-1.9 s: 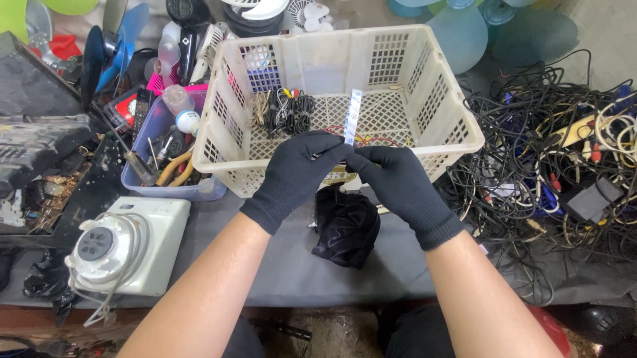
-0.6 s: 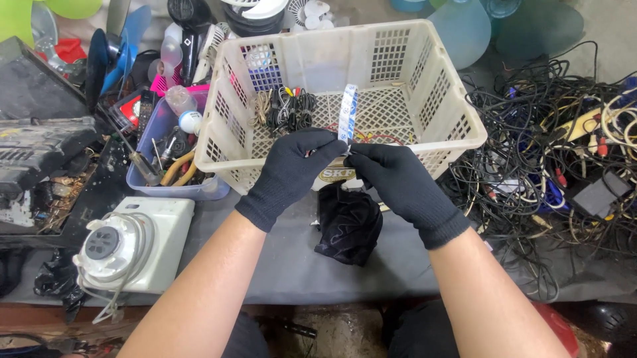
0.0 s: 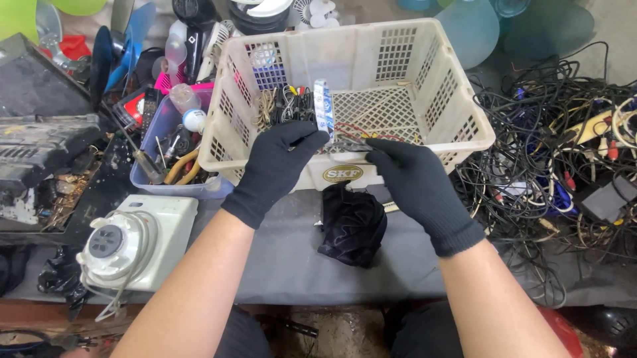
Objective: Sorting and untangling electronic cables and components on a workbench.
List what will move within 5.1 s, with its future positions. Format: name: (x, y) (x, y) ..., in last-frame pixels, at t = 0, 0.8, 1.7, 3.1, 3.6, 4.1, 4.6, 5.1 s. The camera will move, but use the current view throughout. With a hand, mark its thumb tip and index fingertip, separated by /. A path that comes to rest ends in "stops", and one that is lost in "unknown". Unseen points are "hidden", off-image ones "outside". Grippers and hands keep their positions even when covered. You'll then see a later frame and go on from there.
white and blue tape roll: (323, 111) (334, 142) (337, 152) (345, 161) (341, 156) (337, 152) (334, 169) (336, 155)
small coiled black cable: (350, 145) (385, 114) (375, 121) (360, 142) (356, 138) (351, 127) (374, 119) (367, 125)
left hand: (326, 135)/(324, 131) (318, 167)/(320, 162) (339, 179)/(327, 164) (351, 166)/(370, 114) (351, 140)/(361, 99) (327, 156)/(330, 111) (333, 179)/(326, 160) (339, 181)/(323, 175)
right hand: (374, 153)/(366, 140) (400, 129)/(394, 118) (393, 132)/(390, 114) (366, 141)/(360, 160) (356, 146)/(356, 121) (376, 139)/(370, 129) (386, 135)/(386, 127) (381, 138)/(381, 129)

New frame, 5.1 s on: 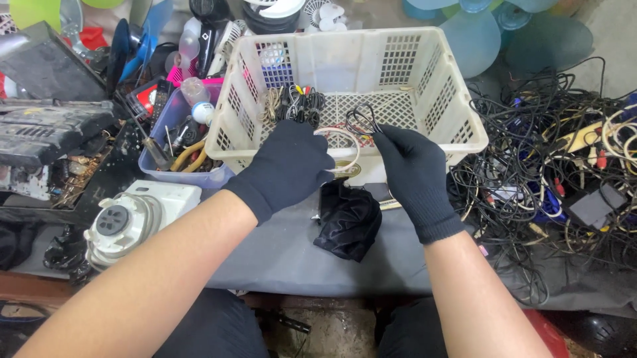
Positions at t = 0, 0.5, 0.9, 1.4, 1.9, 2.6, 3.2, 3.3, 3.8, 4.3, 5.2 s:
white and blue tape roll: (334, 150) (314, 102) (338, 111) (348, 121) (349, 120) (343, 114) (331, 123) (330, 123) (322, 129) (312, 131) (305, 136)
small coiled black cable: (364, 122) (348, 135) (331, 159) (338, 170) (337, 172) (330, 163) (324, 162) (326, 161) (328, 170) (337, 166) (324, 163)
left hand: (336, 175)/(321, 169) (320, 115)/(319, 109) (339, 139)/(335, 138) (348, 152)/(339, 152) (352, 151)/(343, 152) (346, 144)/(342, 137) (333, 131)/(332, 130) (337, 130)/(333, 120) (327, 179)/(338, 140) (328, 174)/(336, 153) (324, 165)/(327, 148)
right hand: (378, 135)/(377, 127) (366, 143)/(366, 139) (342, 162)/(340, 155) (342, 166)/(348, 161) (346, 161)/(347, 163) (345, 156)/(342, 157) (343, 158)/(337, 155) (344, 158)/(338, 153) (334, 167)/(334, 171) (335, 166)/(333, 166) (337, 168)/(332, 151)

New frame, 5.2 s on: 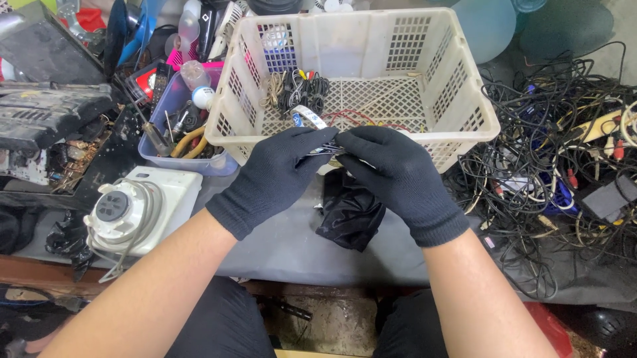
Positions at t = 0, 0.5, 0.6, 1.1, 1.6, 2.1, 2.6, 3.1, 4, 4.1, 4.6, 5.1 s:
white and blue tape roll: (309, 121) (309, 129) (308, 128) (301, 126) (319, 140) (326, 137) (331, 149) (334, 153) (332, 157) (330, 162) (328, 166) (326, 176)
small coiled black cable: (327, 149) (320, 153) (320, 152) (317, 149) (329, 138) (339, 125) (334, 123) (329, 126) (321, 129) (319, 129) (321, 130) (317, 139)
left hand: (327, 152)/(331, 134) (326, 154)/(331, 138) (328, 150)/(330, 137) (325, 150)/(333, 130) (341, 165)/(309, 86) (346, 165)/(344, 153) (335, 167)/(337, 159) (334, 163)/(337, 162) (338, 163)/(339, 168) (338, 161)/(339, 169) (337, 159)/(336, 175) (324, 161)/(327, 175)
right hand: (342, 155)/(336, 137) (339, 154)/(333, 142) (342, 153)/(334, 142) (340, 153)/(328, 138) (344, 141)/(339, 131) (354, 134)/(349, 129) (354, 131)/(349, 121) (350, 136)/(345, 121) (346, 146)/(337, 129) (344, 148)/(335, 131) (346, 145)/(339, 133) (347, 151)/(336, 138)

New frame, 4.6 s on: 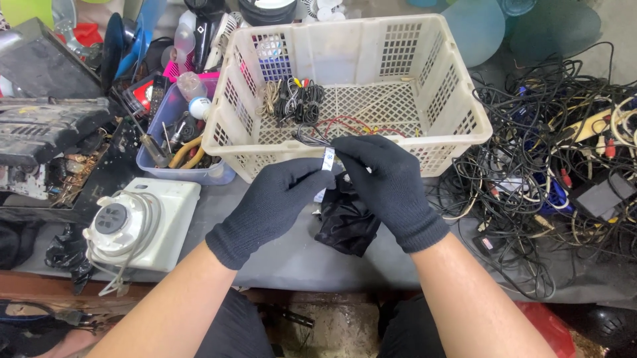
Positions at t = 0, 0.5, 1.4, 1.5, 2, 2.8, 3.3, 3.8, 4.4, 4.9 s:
white and blue tape roll: (324, 174) (322, 184) (320, 181) (320, 177) (328, 167) (319, 165) (318, 148) (329, 139) (320, 140) (321, 136)
small coiled black cable: (317, 139) (313, 148) (311, 148) (309, 143) (315, 155) (306, 162) (300, 167) (308, 169) (316, 166) (316, 162)
left hand: (333, 167)/(332, 183) (320, 170)/(323, 183) (329, 172)/(324, 148) (328, 171)/(321, 147) (337, 134)/(345, 125) (321, 134)/(330, 120) (292, 132)/(321, 118) (321, 150)/(333, 120) (314, 168)/(315, 141) (309, 162)/(308, 146)
right hand: (341, 153)/(334, 141) (343, 159)/(331, 146) (342, 156)/(336, 157) (341, 154)/(336, 155) (341, 159)/(341, 156) (335, 168)/(326, 165) (329, 173)/(324, 171) (336, 174)/(334, 166) (327, 169)/(328, 163) (321, 165)/(319, 154)

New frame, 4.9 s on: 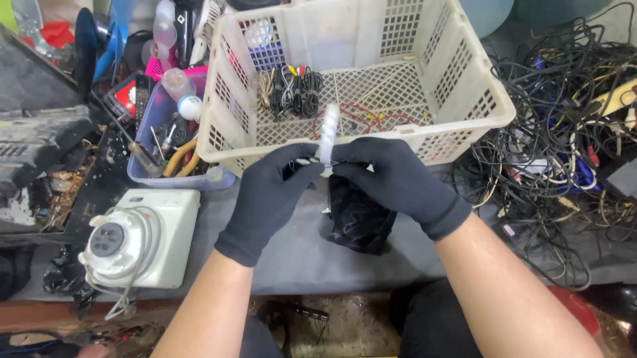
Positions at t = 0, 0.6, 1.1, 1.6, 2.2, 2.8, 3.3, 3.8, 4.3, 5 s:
white and blue tape roll: (328, 134) (331, 130) (335, 128) (336, 129) (331, 135) (319, 144) (318, 141) (315, 143) (314, 155) (319, 163)
small coiled black cable: (324, 164) (322, 168) (328, 173) (330, 173) (327, 174) (319, 179) (314, 178) (312, 156) (312, 148) (308, 146)
left hand: (316, 164)/(314, 146) (332, 171)/(328, 151) (329, 178)/(326, 164) (331, 177)/(331, 169) (327, 178)/(331, 178) (319, 181)/(324, 182) (329, 189)/(321, 173) (329, 174)/(324, 176) (326, 173)/(320, 168) (327, 179)/(326, 175)
right hand: (331, 167)/(328, 156) (332, 161)/(337, 163) (334, 159)/(335, 157) (332, 159)/(336, 162) (334, 161)/(345, 179) (338, 188)/(326, 175) (332, 172)/(333, 171) (326, 161)/(328, 157) (330, 153)/(333, 150) (325, 155)/(328, 143)

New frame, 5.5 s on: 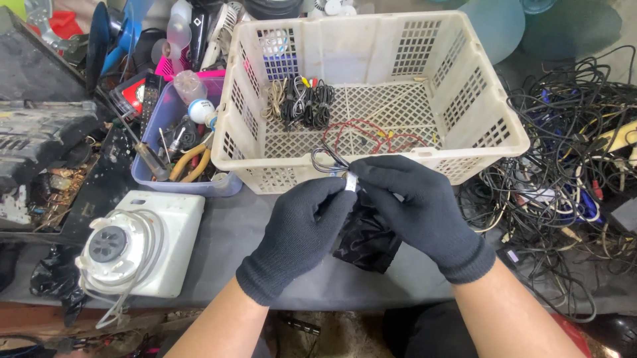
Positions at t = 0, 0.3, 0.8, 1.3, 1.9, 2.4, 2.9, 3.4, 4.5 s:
white and blue tape roll: (345, 181) (344, 181) (347, 186) (349, 187) (344, 203) (337, 210) (345, 207) (352, 214) (349, 216)
small coiled black cable: (333, 161) (341, 164) (340, 167) (338, 169) (336, 174) (329, 178) (335, 183) (333, 199) (338, 193)
left hand: (350, 196)/(348, 186) (346, 195)/(345, 189) (350, 198)/(347, 191) (349, 198)/(349, 193) (353, 196)/(340, 191) (338, 180)/(339, 181) (330, 192)/(325, 162) (338, 204)/(339, 187) (338, 193)/(333, 212)
right hand: (361, 176)/(351, 168) (358, 178)/(354, 159) (353, 180)/(348, 168) (352, 173)/(352, 171) (349, 176)/(350, 176) (342, 191)/(341, 182) (351, 191)/(349, 183) (361, 199)/(352, 193) (342, 195)/(339, 189)

